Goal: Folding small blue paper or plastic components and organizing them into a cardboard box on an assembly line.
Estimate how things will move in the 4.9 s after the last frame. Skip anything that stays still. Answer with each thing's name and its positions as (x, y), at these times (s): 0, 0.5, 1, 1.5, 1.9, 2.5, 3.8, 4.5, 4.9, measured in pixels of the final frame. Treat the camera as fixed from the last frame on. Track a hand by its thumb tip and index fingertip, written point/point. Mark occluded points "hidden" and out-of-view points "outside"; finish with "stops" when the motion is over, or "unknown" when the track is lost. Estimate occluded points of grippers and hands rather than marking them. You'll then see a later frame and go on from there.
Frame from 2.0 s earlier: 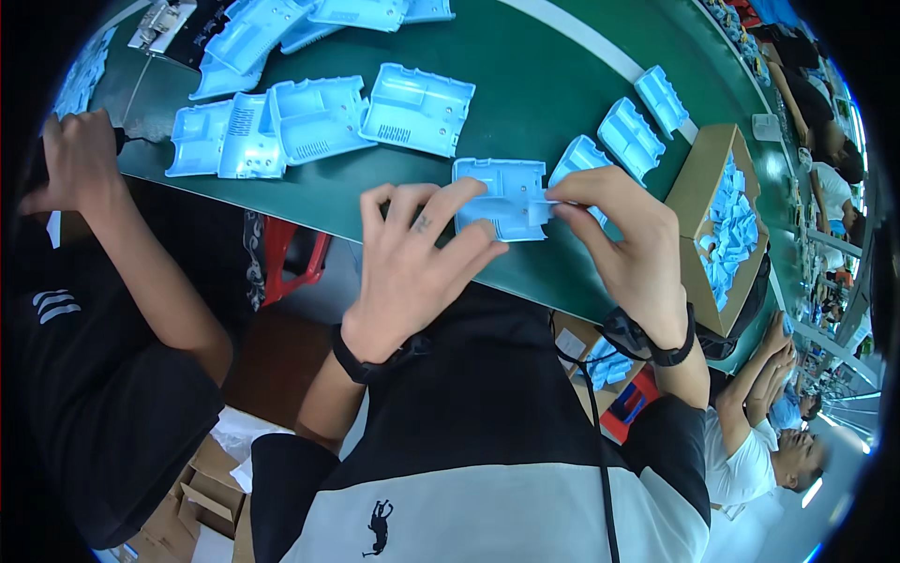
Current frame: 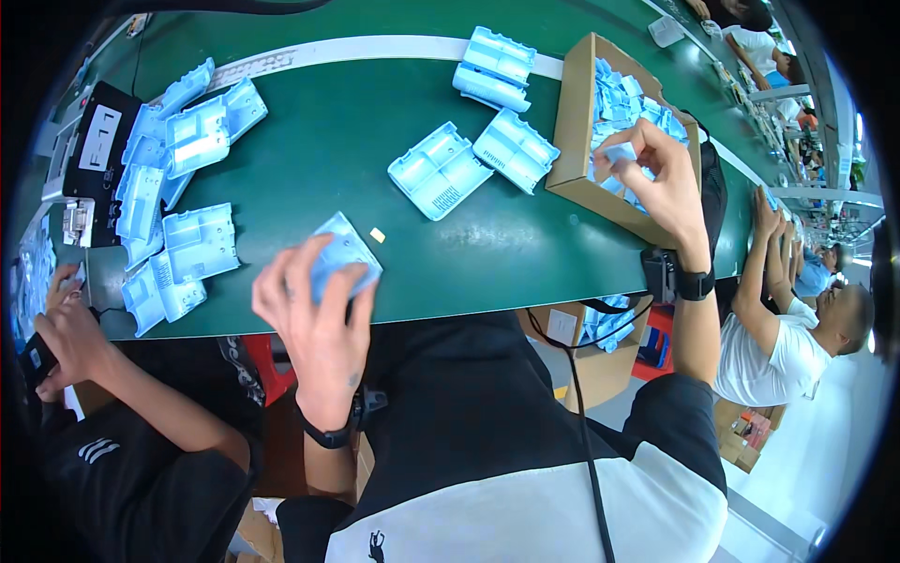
blue plastic shell: (342, 258) (366, 269) (354, 279) (354, 280) (343, 273) (361, 114) stops
blue plastic shell: (197, 137) (197, 137) (197, 137) (197, 137) (197, 137) (197, 137) (380, 236) stops
small blue plastic insert: (619, 153) (394, 252) (361, 263) hidden hidden hidden hidden hidden hidden
small blue plastic insert: hidden hidden hidden hidden hidden hidden (441, 237) (397, 220) hidden
left hand: (356, 283)/(349, 266) (397, 289)/(341, 245) (389, 305)/(324, 264) (388, 308)/(352, 277) (364, 304)/(340, 269) (243, 184)/(222, 139) (400, 273)/(373, 235) (405, 262)/(383, 230) (397, 270)/(386, 237)
right hand: (614, 163)/(624, 158) (416, 239)/(403, 227) (379, 264)/(366, 255) (382, 272)/(367, 263) (435, 210)/(415, 190) (631, 181)/(638, 173) (454, 235)/(425, 199) (405, 232)/(377, 214) (415, 229)/(400, 215)

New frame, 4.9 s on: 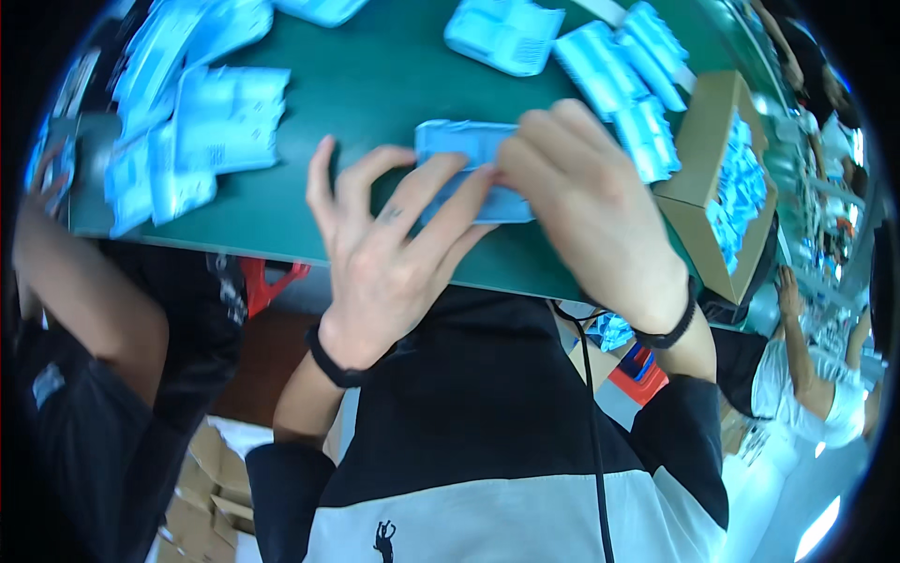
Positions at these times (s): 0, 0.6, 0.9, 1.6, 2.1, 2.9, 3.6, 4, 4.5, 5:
blue plastic shell: (472, 170) (470, 180) (455, 170) (485, 173) (510, 153) (558, 154) (558, 154) (558, 154) hidden hidden
blue plastic shell: (323, 8) (323, 8) (323, 8) (323, 8) (323, 8) (323, 8) outside (399, 107) (419, 146) (433, 137)
blue plastic shell: hidden hidden hidden hidden hidden outside outside (321, 26) stops
small blue plastic insert: hidden hidden hidden hidden hidden (607, 254) (613, 235) (616, 223) (443, 154) hidden
left hand: (469, 221)/(479, 182) (466, 229)/(464, 169) (464, 221)/(462, 165) (468, 184)/(472, 183) (479, 175)/(488, 165) (312, 36)/(310, 11) (362, 42)/(358, 25) (367, 183)/(362, 164) (415, 204)/(407, 150) (434, 181)/(442, 130)
right hand: (518, 185)/(513, 163) (507, 188)/(516, 177) (494, 178)/(489, 155) (695, 204)/(701, 184) (737, 210)/(744, 196) (604, 264)/(605, 255) (640, 242)/(642, 228) (630, 225)/(632, 217) (465, 151)/(455, 140) (461, 134)/(468, 127)

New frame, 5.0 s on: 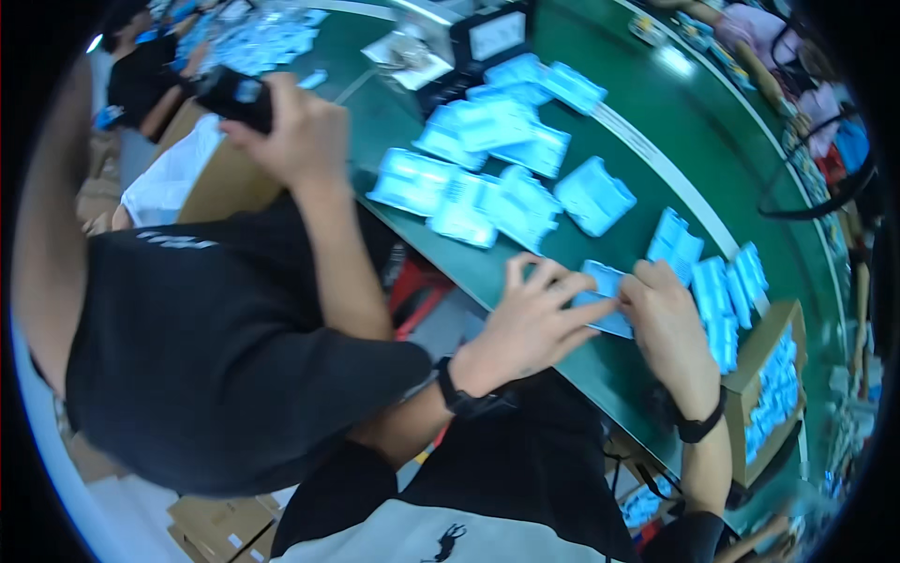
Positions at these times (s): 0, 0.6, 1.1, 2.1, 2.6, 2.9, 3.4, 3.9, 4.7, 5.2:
blue plastic shell: (675, 243) (675, 243) (675, 243) (675, 243) (675, 243) (675, 243) (675, 243) (658, 254) (653, 337) (641, 349)
blue plastic shell: hidden (654, 323) (663, 360) (686, 456) (620, 540) (651, 489) hidden hidden hidden hidden
blue plastic shell: (605, 298) (586, 292) (626, 334) (665, 474) (621, 540) (652, 489) hidden hidden hidden hidden
blue plastic shell: (721, 345) (721, 345) (721, 345) (721, 345) (721, 345) (721, 345) (721, 345) (721, 345) (711, 324) (702, 339)
left hand: (589, 326)/(612, 297) (580, 341)/(595, 301) (610, 395)/(626, 367) (587, 336)/(601, 324) (578, 319)/(583, 309) (579, 305)/(582, 298) (589, 332)/(602, 324) (634, 287)/(648, 275) (627, 371)/(647, 363) (633, 327)/(643, 335)
right hand: (620, 304)/(627, 302) (644, 371)/(663, 353) (633, 375)/(665, 372) (696, 467)/(704, 467) (627, 548)/(624, 551) (661, 492)/(658, 497) (661, 486)/(665, 485) (703, 492)/(711, 487) (687, 338)/(695, 320) (659, 347)/(671, 345)

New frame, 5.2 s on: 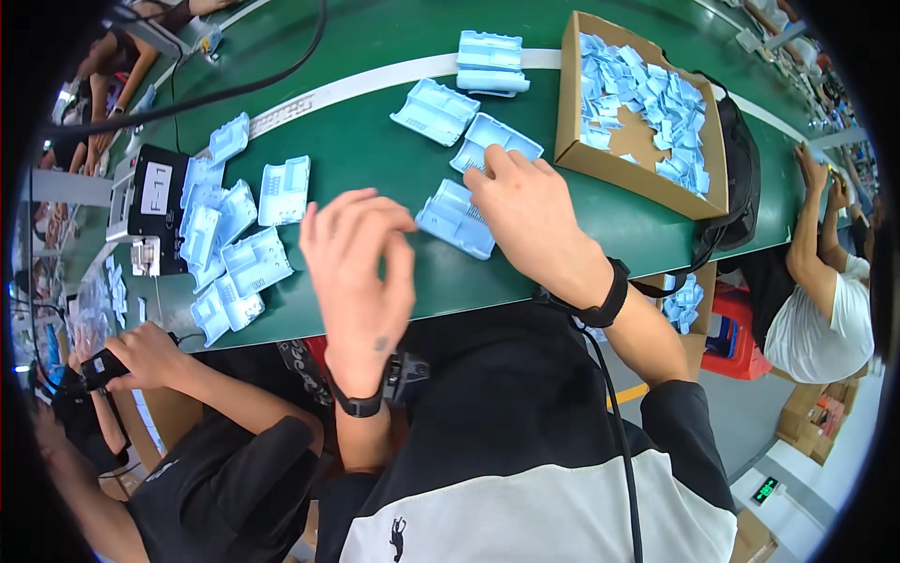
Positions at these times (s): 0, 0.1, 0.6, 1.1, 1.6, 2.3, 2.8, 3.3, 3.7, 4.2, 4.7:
blue plastic shell: (489, 52) (489, 52) (489, 52) (489, 52) (489, 52) (489, 47) (490, 62) (497, 83) (499, 98) (498, 85) (777, 352)
blue plastic shell: (458, 218) (463, 232) (707, 377) (685, 282) hidden hidden hidden hidden hidden hidden hidden
blue plastic shell: (495, 149) (503, 156) (716, 315) (686, 282) hidden hidden hidden hidden hidden hidden hidden
blue plastic shell: (492, 83) (492, 83) (492, 83) (492, 83) (492, 83) (492, 83) (500, 94) (509, 120) (514, 134) (504, 148) (504, 148)
left hand: (387, 230)/(400, 225) (366, 230)/(377, 225) (371, 199)/(378, 194) (438, 218)/(440, 173) (462, 243)/(463, 193) (493, 243)/(489, 200) (498, 243)/(490, 203) (497, 242)/(491, 202) (497, 245)/(491, 205) (492, 247)/(487, 206) (463, 241)/(468, 198)
right hand: (479, 196)/(486, 183) (483, 207)/(491, 197) (705, 363)/(713, 361) (692, 284)/(696, 287) (721, 275)/(724, 272) (519, 60)/(508, 43) (507, 88)/(501, 79) (516, 111)/(511, 96) (520, 132)/(516, 114) (520, 109)/(518, 92) (778, 353)/(776, 349)

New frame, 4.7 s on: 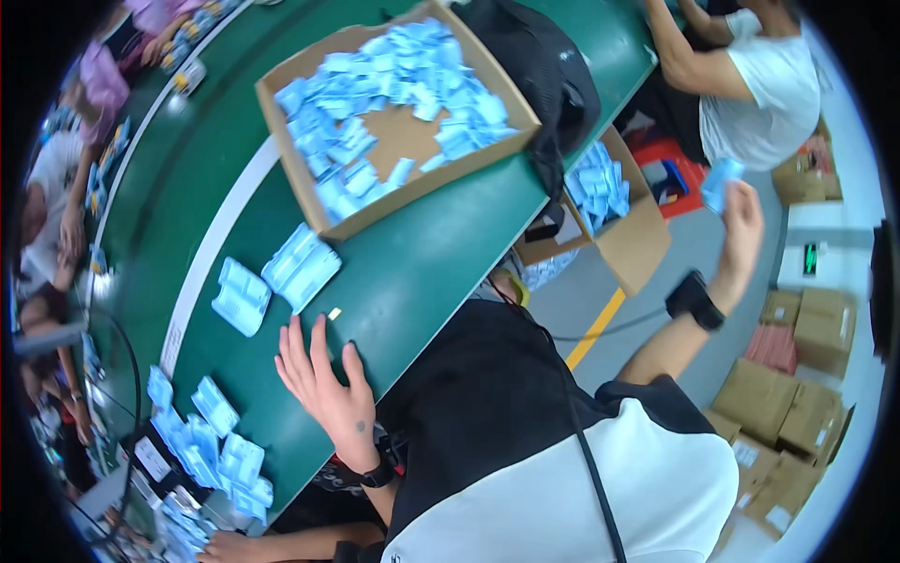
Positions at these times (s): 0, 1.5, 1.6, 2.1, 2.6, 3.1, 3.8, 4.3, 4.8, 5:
blue plastic shell: (301, 266) (301, 266) (301, 266) (301, 266) (301, 266) (301, 266) (301, 266) (301, 266) (296, 207) (286, 205)
deep cardboard box of blue shells: (598, 200) (587, 209) (589, 208) (582, 243) (577, 239) (597, 249) (582, 256) (568, 282) stops
left hand: (347, 346)/(321, 316) (329, 352)/(304, 323) (328, 351)/(303, 322) (330, 353)/(304, 322) (337, 362)/(309, 330) (357, 354)/(328, 323) (343, 356)/(317, 324) (366, 354)/(336, 325) (380, 348)/(348, 325) (390, 352)/(357, 328)
right hand: (723, 183)/(719, 179) (551, 231)/(560, 225) (550, 236)/(559, 230) (545, 303)/(553, 300) (538, 289)/(553, 284) (553, 287)/(559, 289) (538, 308)/(558, 303) (356, 287)/(325, 279) (288, 190)/(281, 183) (275, 201)/(269, 185)

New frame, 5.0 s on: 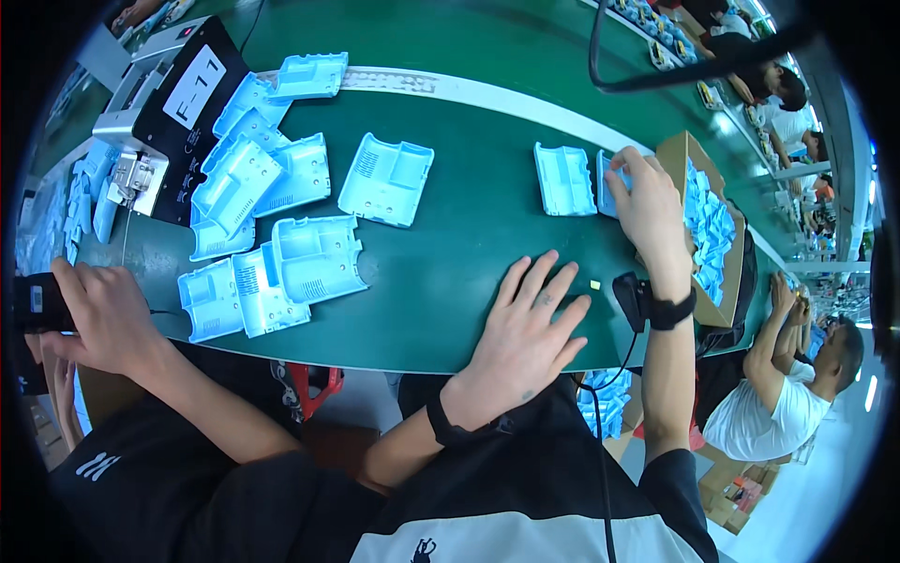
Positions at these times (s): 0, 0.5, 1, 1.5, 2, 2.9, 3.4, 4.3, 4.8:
blue plastic shell: (385, 180) (385, 180) (385, 180) (385, 180) (385, 180) (385, 180) (385, 180) (372, 168) (469, 239)
blue plastic shell: (565, 180) (556, 189) (550, 187) (542, 197) (544, 205) (673, 291) (660, 432) hidden hidden
blue plastic shell: (613, 184) (594, 181) (593, 170) (583, 169) (583, 172) (699, 262) (657, 432) hidden hidden
left hand: (577, 343)/(582, 305) (575, 341)/(574, 307) (572, 334)/(572, 305) (564, 333)/(571, 308) (566, 325)/(570, 303) (543, 321)/(555, 298) (538, 317)/(550, 295) (374, 200)/(379, 186) (456, 288)/(476, 263)
right hand: (609, 172)/(619, 162) (552, 198)/(579, 169) (556, 201)/(581, 176) (543, 221)/(559, 193) (540, 233)/(554, 222) (659, 320)/(680, 315) (659, 450)/(662, 453) (621, 371)/(623, 371) (764, 396)/(764, 392)

